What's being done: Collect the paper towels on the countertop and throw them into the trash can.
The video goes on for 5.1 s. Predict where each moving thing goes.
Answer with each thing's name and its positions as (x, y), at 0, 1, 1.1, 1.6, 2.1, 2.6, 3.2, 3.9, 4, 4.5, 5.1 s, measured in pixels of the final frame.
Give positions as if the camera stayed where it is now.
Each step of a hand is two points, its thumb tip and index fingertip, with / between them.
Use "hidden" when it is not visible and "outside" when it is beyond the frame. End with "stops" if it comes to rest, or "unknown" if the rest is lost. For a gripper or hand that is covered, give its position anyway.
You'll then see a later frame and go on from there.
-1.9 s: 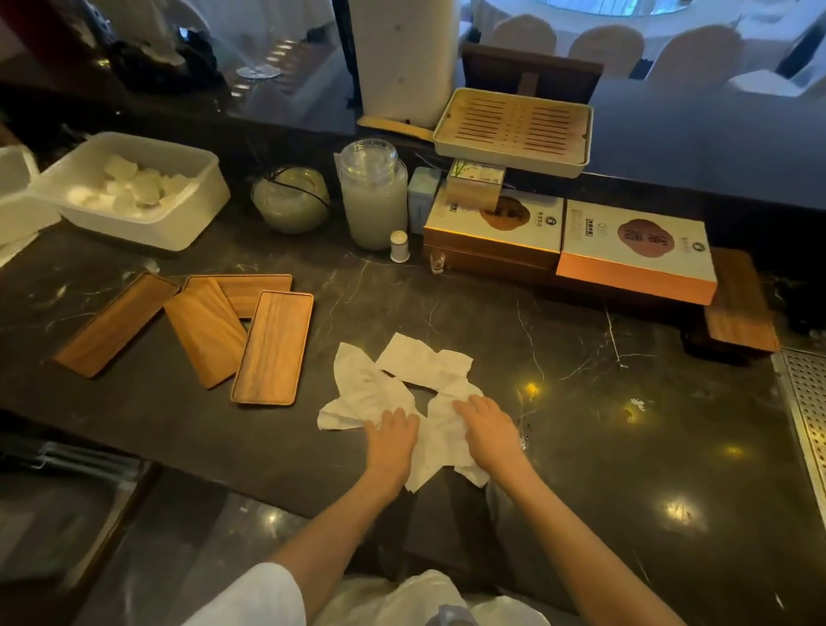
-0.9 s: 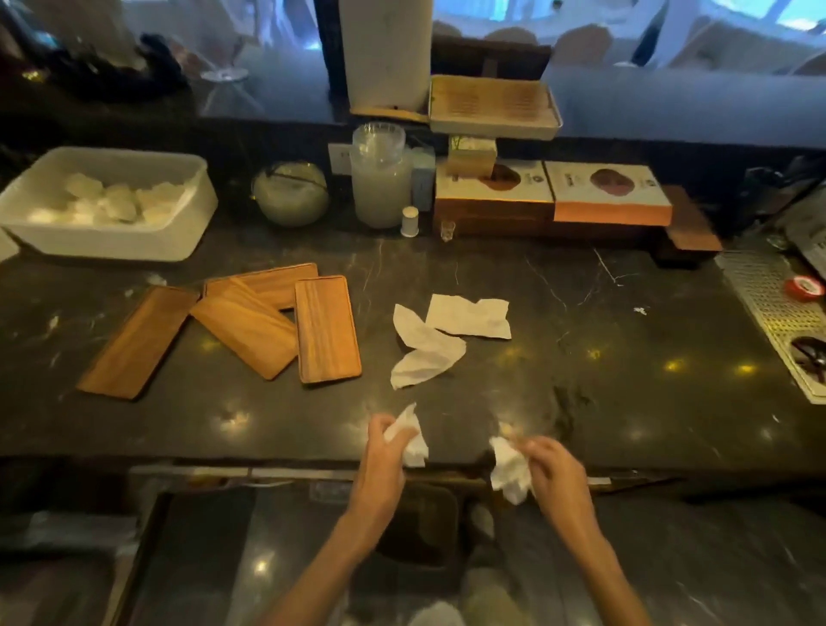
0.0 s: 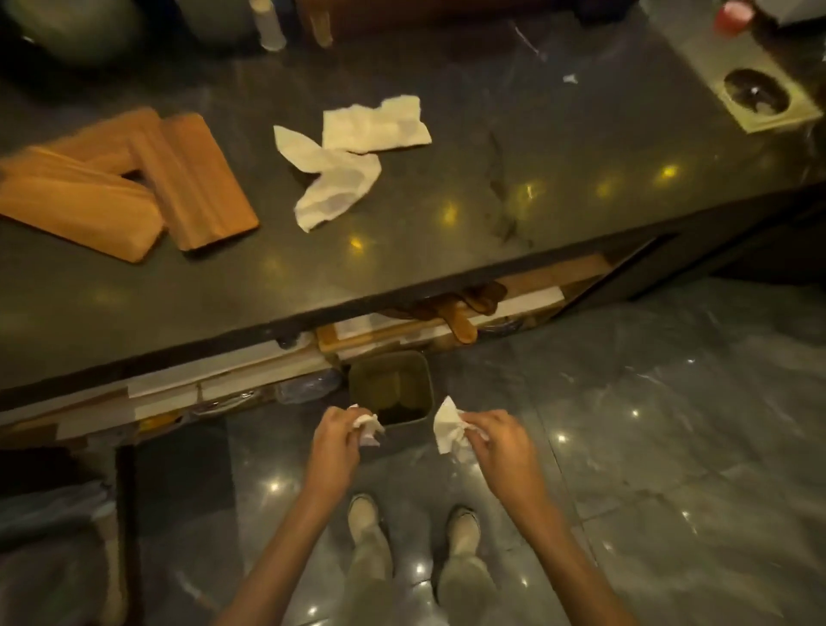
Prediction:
white paper towel: (366, 427) (374, 389) (373, 389) (384, 398) stops
white paper towel: (450, 427) (397, 387) (401, 387) stops
white paper towel: (330, 178) (330, 178) (330, 178) (330, 178) (330, 178) (330, 178) (330, 178) (330, 178) (330, 178) (324, 185) (295, 253)
white paper towel: (376, 125) (376, 125) (376, 125) (376, 125) (376, 125) (376, 125) (376, 125) (376, 125) (376, 125) (368, 128) (366, 189)
left hand: (361, 427)/(371, 415) (386, 393)/(389, 383) (387, 395)/(391, 383) (396, 403)/(394, 379) (427, 416)/(412, 385) (451, 476)/(417, 414) (349, 356)/(325, 326) (307, 152)/(304, 156) (311, 143)/(306, 151) (352, 177)/(334, 157) (298, 247)/(294, 234)
right hand: (469, 437)/(459, 419) (403, 404)/(403, 384) (399, 410)/(401, 387) (406, 413)/(418, 385) (444, 420)/(461, 375) (539, 480)/(542, 397) (493, 316)/(488, 258) (413, 119)/(405, 108) (399, 114)/(391, 107) (390, 131)/(361, 117) (381, 164)/(360, 170)

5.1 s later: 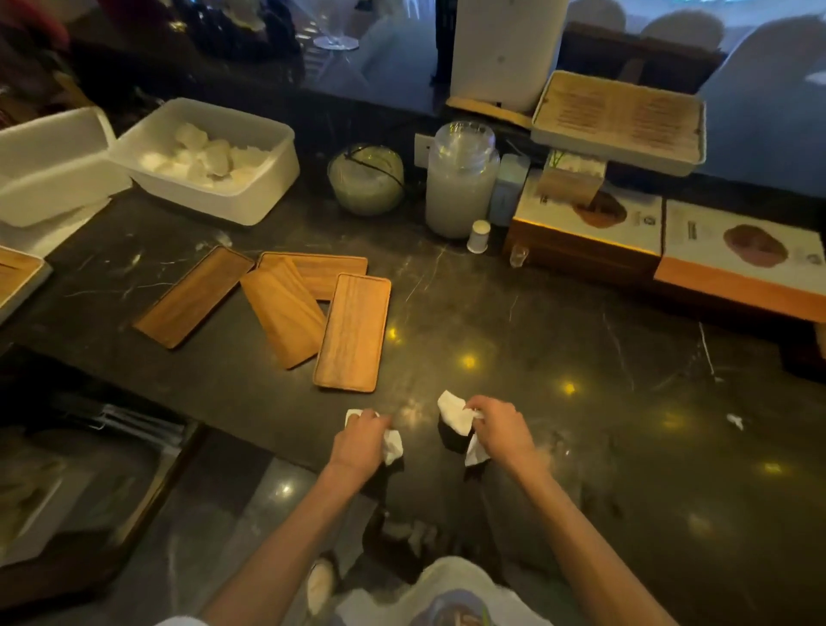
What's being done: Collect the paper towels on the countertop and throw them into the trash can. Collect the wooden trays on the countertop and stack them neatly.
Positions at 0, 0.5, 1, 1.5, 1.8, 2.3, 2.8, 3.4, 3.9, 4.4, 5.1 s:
white paper towel: (379, 439) (304, 531) outside outside (382, 597) (395, 542) (399, 502) (400, 523) stops
white paper towel: (463, 423) (396, 599) outside outside outside (406, 580) (410, 534) (419, 533) stops
left hand: (381, 443)/(387, 425) (283, 538)/(303, 524) outside outside (378, 612)/(391, 601) (403, 547)/(411, 540) (396, 540)/(416, 518) (403, 571)/(412, 554) outside/(402, 611) outside/(242, 592) (232, 424)/(243, 399)
right hand: (484, 419)/(467, 407) (407, 625)/(379, 605) outside outside outside (414, 590)/(419, 585) (397, 547)/(416, 537) (415, 601)/(440, 591) outside outside (292, 484)/(331, 446)

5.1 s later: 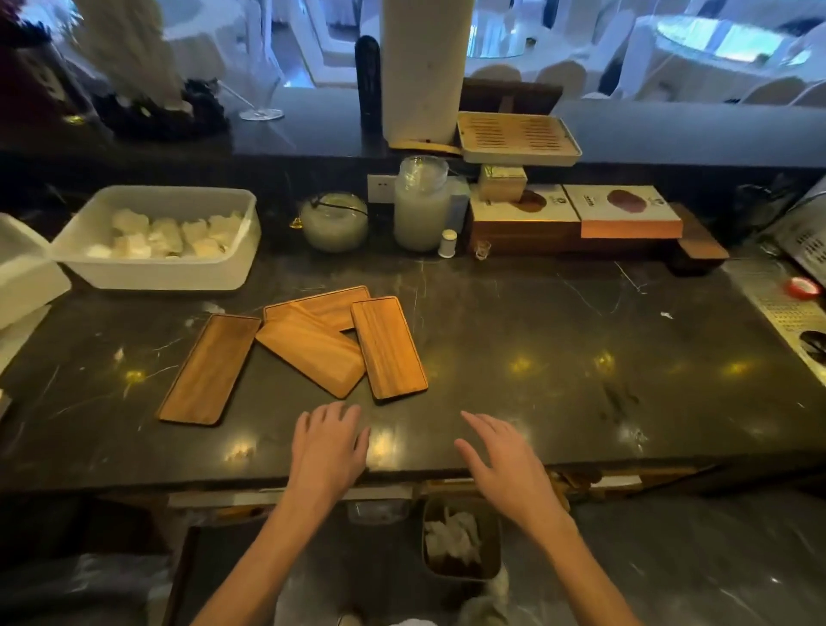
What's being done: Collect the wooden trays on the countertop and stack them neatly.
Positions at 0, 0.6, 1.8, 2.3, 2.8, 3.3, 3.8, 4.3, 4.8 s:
rectangular wooden tray: (390, 347) (390, 347) (387, 360) (418, 342) (497, 372) (498, 400) (495, 404) (495, 417) (495, 417)
left hand: (367, 430)/(359, 411) (407, 373)/(399, 370) (391, 378)/(369, 390) (397, 361)/(390, 362) (458, 350)/(451, 347) (461, 379)/(457, 374) (457, 380)/(451, 372) (394, 355)/(381, 354) (294, 364)/(287, 369)
right hand: (459, 441)/(465, 407) (511, 359)/(508, 344) (369, 303)/(372, 296) (437, 288)/(447, 289) (561, 351)/(559, 355) (563, 376)/(562, 371) (560, 383)/(565, 380) (513, 343)/(519, 337) (341, 329)/(345, 337)

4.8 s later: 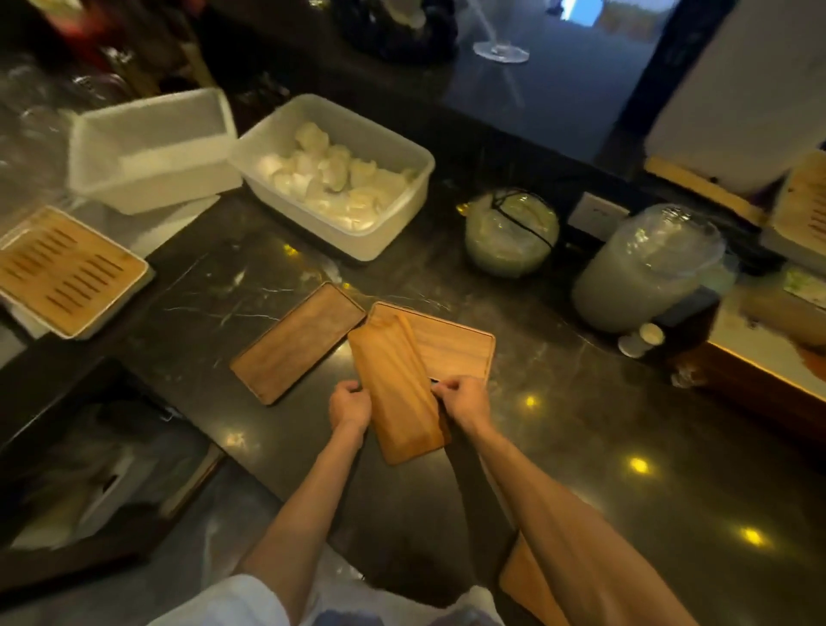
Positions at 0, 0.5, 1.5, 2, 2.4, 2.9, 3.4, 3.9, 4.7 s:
rectangular wooden tray: (399, 387) (467, 361) (596, 593) (582, 596) (579, 596) (577, 592) (576, 587) (574, 587) (575, 595)
left hand: (366, 391)/(359, 388) (416, 352)/(447, 372) (534, 546)/(538, 537) (521, 551)/(522, 552) (521, 557)/(518, 554) (525, 554)/(523, 547) (530, 556)/(527, 545) (536, 558)/(525, 544) (385, 363)/(379, 368)
right hand: (433, 386)/(433, 395) (509, 388)/(512, 380) outside outside outside outside outside outside (544, 422)/(546, 422)

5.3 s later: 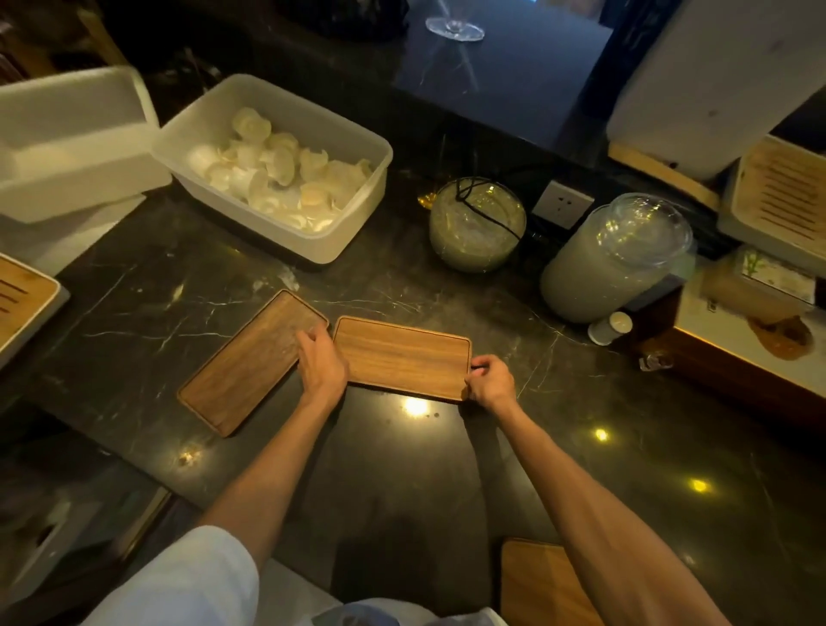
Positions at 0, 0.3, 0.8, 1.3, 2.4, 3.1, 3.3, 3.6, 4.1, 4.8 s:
rectangular wooden tray: (401, 359) (475, 391) (594, 597) (586, 591) (576, 590) (565, 586) stops
dark rectangular wooden tray: (252, 363) (252, 363) (252, 363) (252, 363) (252, 363) (252, 363) (252, 363) (252, 363) (255, 363) (510, 478)
left hand: (337, 358)/(325, 332) (398, 382)/(392, 364) (515, 586)/(516, 579) (518, 597)/(507, 573) (518, 568)/(518, 547) (452, 496)/(437, 471) (367, 444)/(352, 426) (230, 406)/(213, 400) (211, 412)/(207, 405) (419, 468)/(418, 440)
right hand: (477, 373)/(472, 365) (559, 426)/(558, 406) outside/(694, 612) outside/(686, 595) outside (660, 583)/(671, 560) (537, 466)/(539, 440) (342, 357)/(345, 336) (296, 329)/(298, 310) (604, 500)/(607, 481)

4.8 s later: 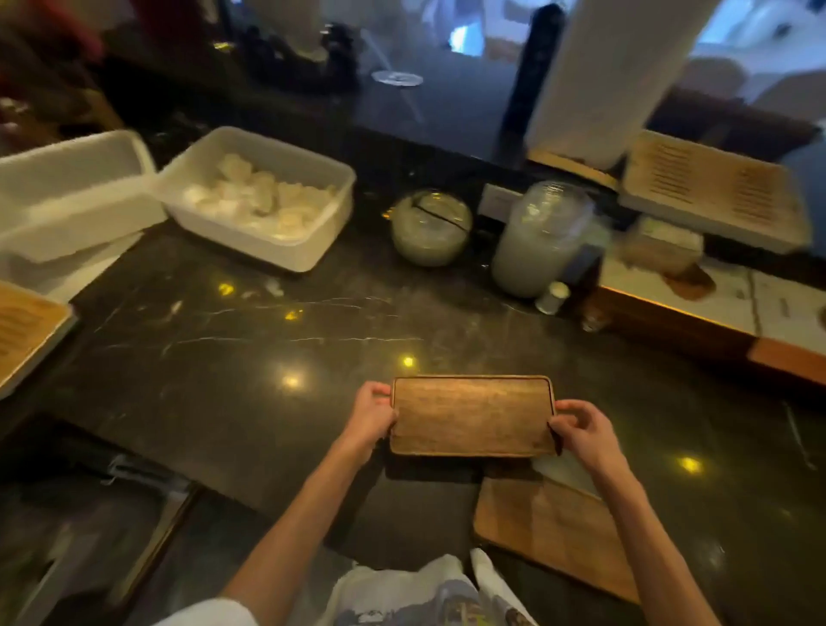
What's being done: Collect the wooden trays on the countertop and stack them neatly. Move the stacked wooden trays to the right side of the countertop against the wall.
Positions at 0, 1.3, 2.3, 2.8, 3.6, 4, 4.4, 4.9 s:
rectangular wooden tray: hidden hidden (584, 508) (592, 536) (588, 525) (579, 522) (584, 526) (583, 531)
rectangular wooden tray: (558, 532) hidden (593, 501) (601, 530) (597, 520) (588, 518) (594, 522) (592, 528)
rectangular wooden tray: (560, 523) (560, 523) (576, 485) (584, 515) (580, 502) (572, 500) (577, 503) (575, 507)
dark rectangular wooden tray: (472, 416) (560, 525) (587, 482) (595, 510) (590, 500) (583, 498) (588, 502) (586, 506)
left hand: (394, 415)/(392, 394) (491, 483)/(481, 463) (507, 490)/(517, 458) (534, 521)/(544, 474) (536, 510)/(542, 479) (572, 536)/(591, 491) (543, 516)/(542, 483) (536, 523)/(535, 479)
right hand: (552, 423)/(554, 409) (647, 566)/(656, 546) (650, 550)/(664, 516) (642, 563)/(653, 527) (583, 543)/(637, 476) (594, 559)/(604, 509) (599, 546)/(603, 505) (629, 562)/(643, 528)

